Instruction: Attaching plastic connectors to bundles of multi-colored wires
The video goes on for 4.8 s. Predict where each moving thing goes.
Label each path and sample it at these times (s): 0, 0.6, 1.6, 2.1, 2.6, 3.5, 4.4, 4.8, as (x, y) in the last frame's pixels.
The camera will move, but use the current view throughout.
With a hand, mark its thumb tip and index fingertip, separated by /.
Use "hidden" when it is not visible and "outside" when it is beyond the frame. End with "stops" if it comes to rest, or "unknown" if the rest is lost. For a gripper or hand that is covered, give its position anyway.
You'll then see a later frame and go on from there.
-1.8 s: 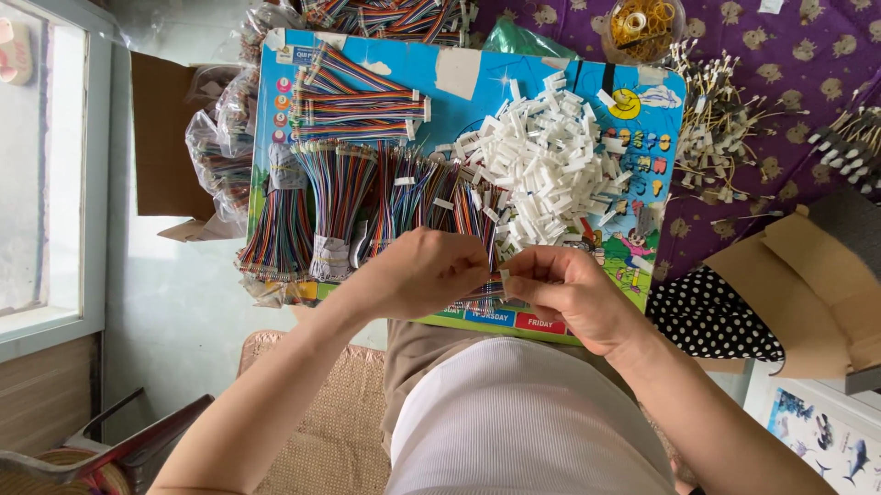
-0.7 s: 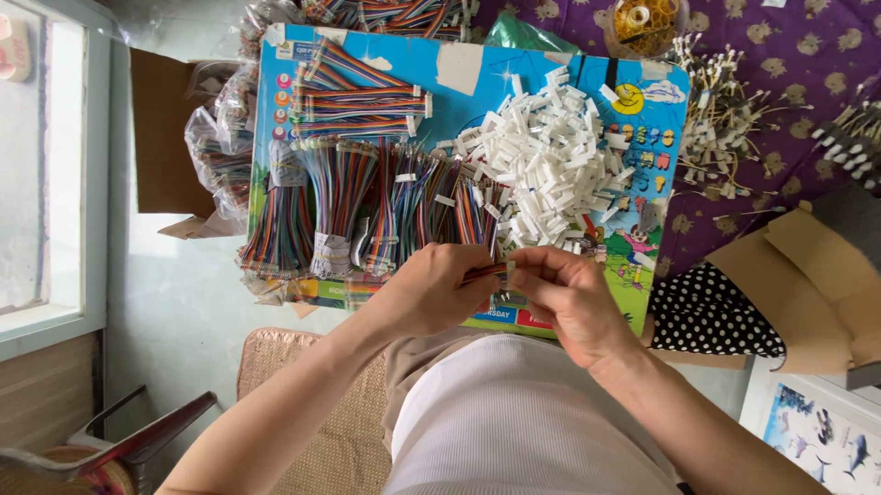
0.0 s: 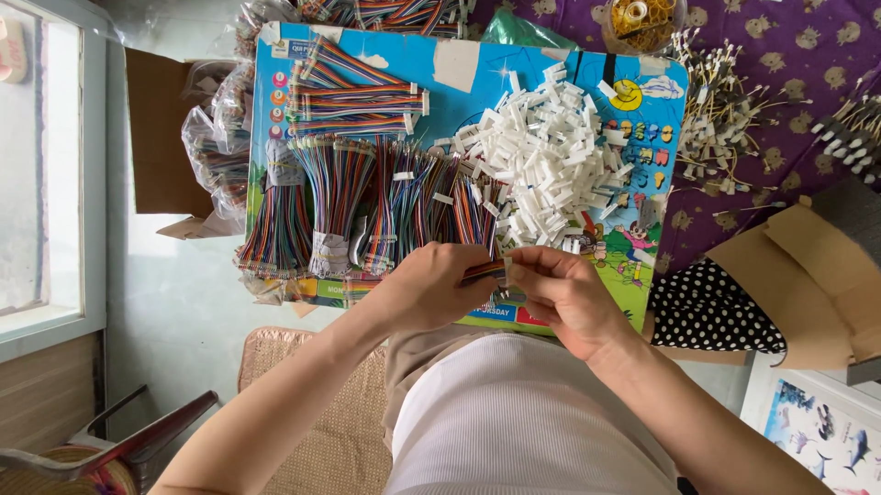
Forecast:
multi-colored wire strip: (478, 272) hidden (351, 74) stops
white plastic connector: (507, 267) hidden (409, 72) stops
multi-colored wire strip: hidden hidden hidden hidden hidden (502, 233) (483, 256) (492, 307)
left hand: (493, 280)/(480, 287) (411, 140)/(413, 153) (439, 282)/(431, 253) (391, 249)/(377, 227) (355, 204)/(360, 206) (514, 300)/(527, 317) (465, 177)/(486, 177) (554, 265)/(513, 302)
right hand: (512, 275)/(503, 262) (514, 231)/(508, 218) (534, 223)/(522, 250) (725, 432)/(731, 452) (808, 365)/(802, 424) (512, 306)/(532, 334) (516, 332)/(534, 365) (541, 234)/(527, 245)

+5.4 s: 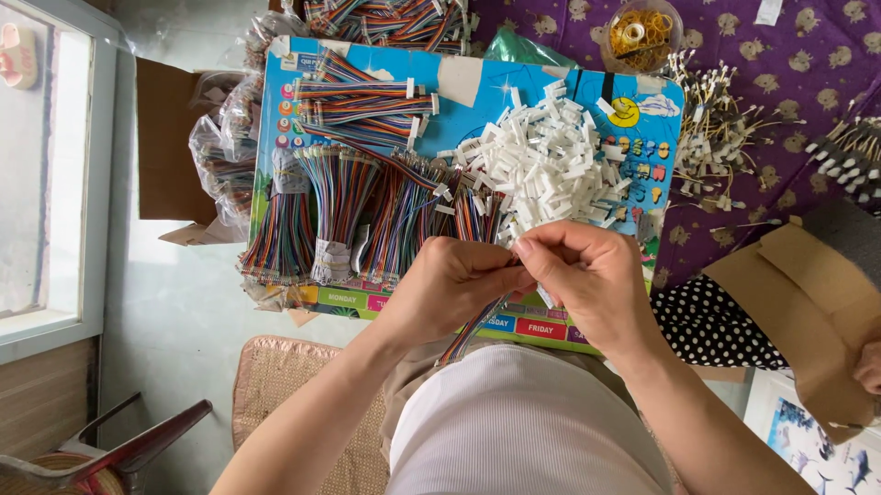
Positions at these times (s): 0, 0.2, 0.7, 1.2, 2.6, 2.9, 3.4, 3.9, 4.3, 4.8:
multi-colored wire strip: (479, 316) (480, 316) (485, 315) (491, 312) (480, 320) (500, 261) (501, 257) (499, 249) (509, 285) (509, 298)
white plastic connector: hidden hidden hidden hidden hidden hidden hidden (543, 248) (521, 270) (526, 286)
left hand: (541, 272)/(505, 303) (538, 277)/(511, 308) (540, 275)/(506, 308) (541, 269)/(511, 300) (537, 272)/(522, 295) (525, 257)/(526, 276) (517, 255)/(521, 267) (504, 254)/(511, 255) (521, 299)/(527, 302) (517, 316)/(516, 320)
right hand: (520, 250)/(513, 249) (528, 250)/(513, 251) (528, 250)/(512, 258) (534, 251)/(520, 248) (513, 241)/(503, 237) (528, 220)/(515, 256) (520, 230)/(506, 242) (548, 252)/(524, 221) (533, 269)/(522, 258) (541, 293)/(526, 283)

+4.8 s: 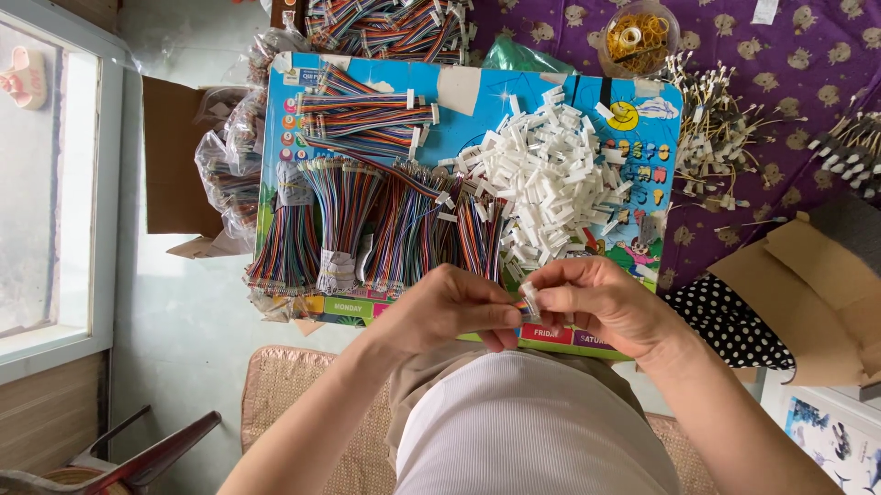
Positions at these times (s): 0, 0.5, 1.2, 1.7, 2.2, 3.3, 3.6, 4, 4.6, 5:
multi-colored wire strip: (512, 305) (499, 310) (508, 298) (505, 299) (505, 305) (507, 311) (503, 310) (501, 302) (500, 286) (495, 290)
white plastic connector: (529, 293) (534, 289) (531, 287) (525, 289) (524, 297) (524, 305) (518, 303) (518, 295) (515, 278) (512, 283)
left hand: (520, 323)/(520, 327) (514, 316)/(517, 316) (513, 309)/(514, 313) (508, 309)/(508, 313) (508, 313)/(507, 319) (507, 318)/(510, 328) (501, 315)/(503, 327) (503, 310)/(501, 321) (506, 292)/(502, 313) (494, 293)/(495, 316)
right hand: (544, 299)/(529, 289) (545, 293)/(528, 281) (543, 292)/(526, 282) (538, 294)/(522, 286) (536, 304)/(521, 293) (529, 306)/(518, 305) (526, 309)/(517, 307) (520, 298)/(515, 299) (512, 286)/(508, 283) (505, 291)/(501, 293)

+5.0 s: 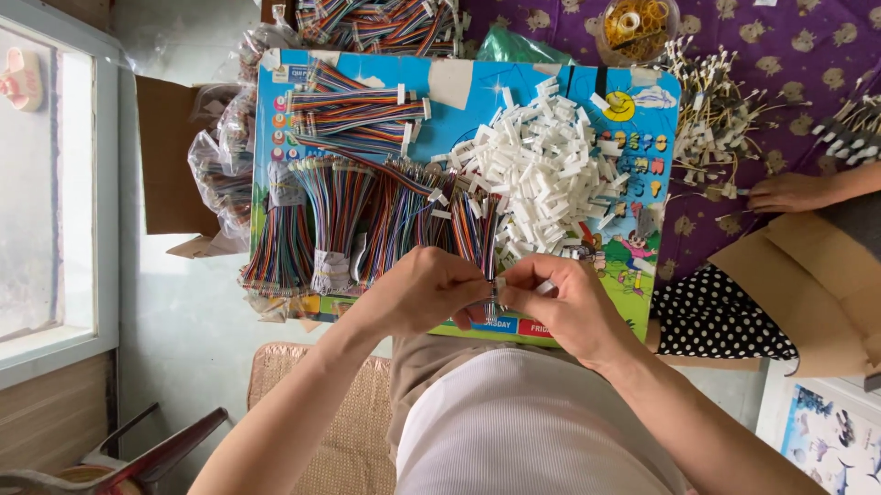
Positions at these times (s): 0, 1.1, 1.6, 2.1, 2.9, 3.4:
multi-colored wire strip: (486, 290) (481, 278) (480, 276) (479, 270) (358, 110) (358, 110)
white plastic connector: (500, 285) (500, 277) (496, 273) (501, 262) (417, 96) (417, 96)
left hand: (486, 293)/(487, 315) (479, 280)/(477, 307) (488, 283)/(479, 310) (493, 273)/(476, 290) (383, 199)/(386, 195) (377, 277)/(372, 285)
right hand: (498, 289)/(494, 292) (502, 278)/(496, 275) (500, 276)/(495, 270) (502, 275)/(498, 266) (550, 240)/(537, 238) (475, 271)/(461, 282)

